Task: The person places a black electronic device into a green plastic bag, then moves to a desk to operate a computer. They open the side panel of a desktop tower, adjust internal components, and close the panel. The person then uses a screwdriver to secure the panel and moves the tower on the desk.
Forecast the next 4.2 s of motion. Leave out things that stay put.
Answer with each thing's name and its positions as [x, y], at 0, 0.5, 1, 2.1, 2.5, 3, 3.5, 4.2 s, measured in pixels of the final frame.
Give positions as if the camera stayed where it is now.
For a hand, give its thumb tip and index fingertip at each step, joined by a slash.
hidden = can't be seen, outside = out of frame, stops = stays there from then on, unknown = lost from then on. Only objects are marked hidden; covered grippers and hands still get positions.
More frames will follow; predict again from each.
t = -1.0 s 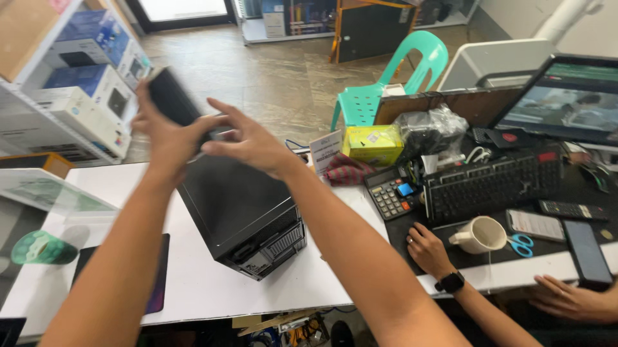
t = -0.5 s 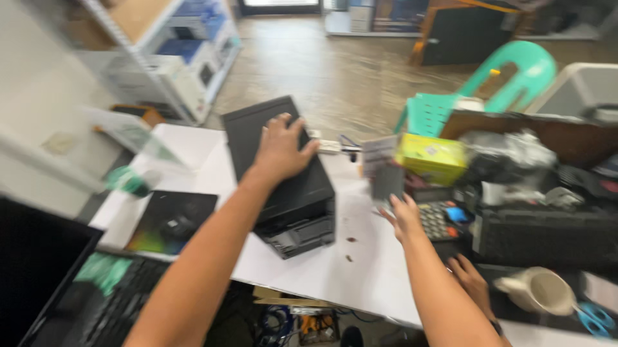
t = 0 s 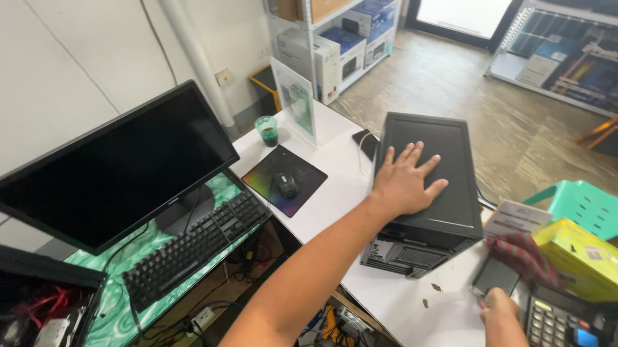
black desktop computer tower: [425, 193] [427, 190] [394, 177] [369, 152] stops
clear acrylic sign stand with green poster: [295, 101] [295, 101] [295, 101] [301, 77] [422, 26] [487, 180] [465, 228] [513, 162]
left hand: [444, 183]/[436, 154] [426, 167]/[401, 134] [404, 167]/[364, 147] [319, 81]/[321, 85] outside/[422, 11] [510, 154]/[499, 162] [493, 211]/[485, 209] [545, 195]/[532, 187]
right hand: [494, 293]/[502, 293] [485, 160]/[483, 169] [438, 136]/[459, 138] [395, 126]/[411, 139] [396, 126]/[402, 130] [373, 152]/[390, 136] [377, 151]/[387, 140] [392, 149]/[412, 136]

